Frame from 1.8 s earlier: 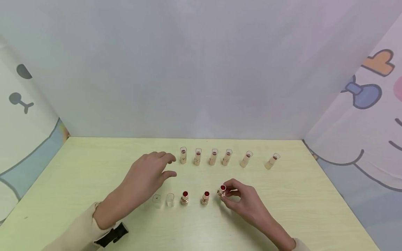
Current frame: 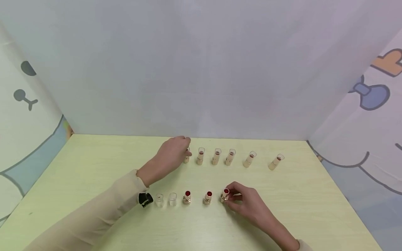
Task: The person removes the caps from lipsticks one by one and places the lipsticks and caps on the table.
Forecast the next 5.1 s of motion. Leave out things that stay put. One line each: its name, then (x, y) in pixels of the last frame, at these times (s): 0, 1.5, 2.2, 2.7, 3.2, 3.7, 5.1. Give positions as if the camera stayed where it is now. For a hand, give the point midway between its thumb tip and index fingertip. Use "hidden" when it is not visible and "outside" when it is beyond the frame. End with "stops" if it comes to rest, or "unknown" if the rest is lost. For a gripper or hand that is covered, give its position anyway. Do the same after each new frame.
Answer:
red lipstick with gold base: (187, 158) (183, 160) (184, 163) (188, 167) (193, 172) (202, 181) (206, 192)
left hand: (188, 155) (184, 160) (184, 164) (188, 170) (194, 175) (201, 185) (200, 196)
right hand: (225, 202) (222, 201) (221, 193) (218, 189) (213, 186) (206, 186) (202, 200)

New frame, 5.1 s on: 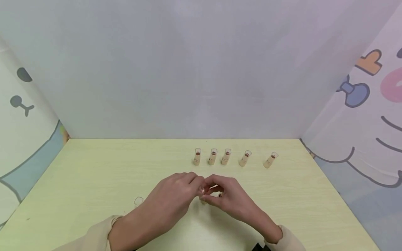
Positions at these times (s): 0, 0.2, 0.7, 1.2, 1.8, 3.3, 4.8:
left hand: (198, 194) (202, 194) (201, 196) (202, 193) (200, 194) (187, 190) (179, 217)
right hand: (200, 198) (200, 199) (200, 201) (200, 197) (200, 198) (204, 198) (208, 201)

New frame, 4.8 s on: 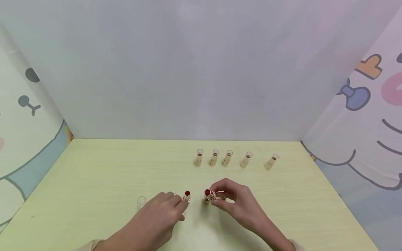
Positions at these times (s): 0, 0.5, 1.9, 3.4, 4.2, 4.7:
red lipstick with gold base: (210, 195) (209, 196) (215, 204) (208, 216) stops
left hand: (182, 216) (175, 229) (176, 229) (195, 153) (201, 153) (200, 155)
right hand: (210, 201) (210, 202) (211, 212) (207, 225) stops

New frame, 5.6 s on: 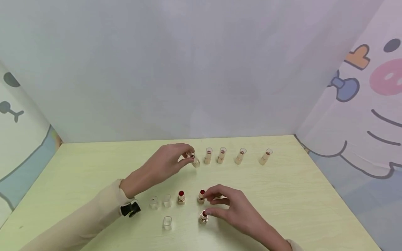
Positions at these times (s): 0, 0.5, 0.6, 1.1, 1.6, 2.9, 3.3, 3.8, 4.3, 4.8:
red lipstick with gold base: (194, 160) (201, 178) (203, 183) (209, 197) (205, 199) (211, 201) (213, 200) (216, 199) (218, 201) (220, 201)
clear plastic lipstick cap: (190, 155) (196, 173) (198, 177) (202, 193) (199, 197) (182, 194) (164, 203) (152, 218) (152, 222) (152, 224)
left hand: (194, 161) (199, 180) (199, 183) (205, 200) (202, 204) (180, 198) (166, 209) (151, 225) (148, 234) (149, 234)
right hand: (204, 208) (211, 196) (211, 196) (207, 203) (206, 207) (211, 208) (213, 206) (216, 207) (217, 209) (219, 210)

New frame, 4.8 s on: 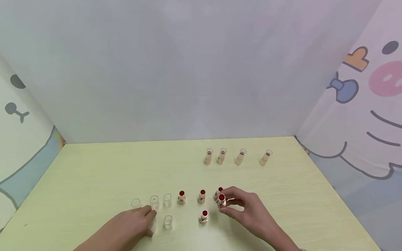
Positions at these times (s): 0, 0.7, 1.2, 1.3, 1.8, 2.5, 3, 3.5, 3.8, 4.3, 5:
red lipstick with gold base: (221, 200) (225, 205) (226, 209) (225, 209) (224, 210) (225, 211) stops
clear plastic lipstick cap: (209, 152) (209, 152) (209, 152) (209, 152) (209, 152) (209, 152) (209, 152) (208, 150) (207, 148) (206, 146) (199, 156)
left hand: (149, 234) (155, 192) (167, 163) (169, 159) (184, 151) (207, 146) (215, 151) (213, 158) (213, 157) (212, 150) (204, 162)
right hand: (220, 210) (222, 213) (223, 218) (222, 218) (221, 218) (222, 220) (222, 222) (222, 222) (221, 222) (221, 218) (220, 200)

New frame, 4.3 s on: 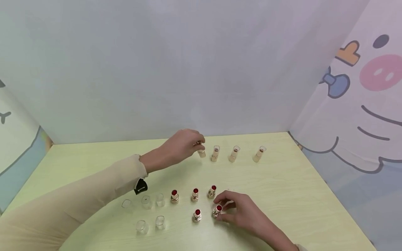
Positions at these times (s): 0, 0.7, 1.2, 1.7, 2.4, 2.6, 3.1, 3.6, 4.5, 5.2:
red lipstick with gold base: (201, 151) (193, 160) (194, 178) (194, 181) (192, 184) (193, 184) (192, 186) (192, 187) (203, 186) (204, 186)
clear plastic lipstick cap: (199, 144) (190, 155) (191, 173) (189, 178) (188, 181) (188, 182) (188, 183) (187, 185) (163, 185) (123, 212)
left hand: (204, 149) (196, 161) (198, 182) (196, 187) (195, 189) (195, 190) (194, 191) (193, 192) (163, 187) (127, 219)
right hand: (214, 216) (212, 198) (205, 186) (200, 188) (198, 190) (199, 190) (199, 193) (199, 194) (207, 193) (207, 192)

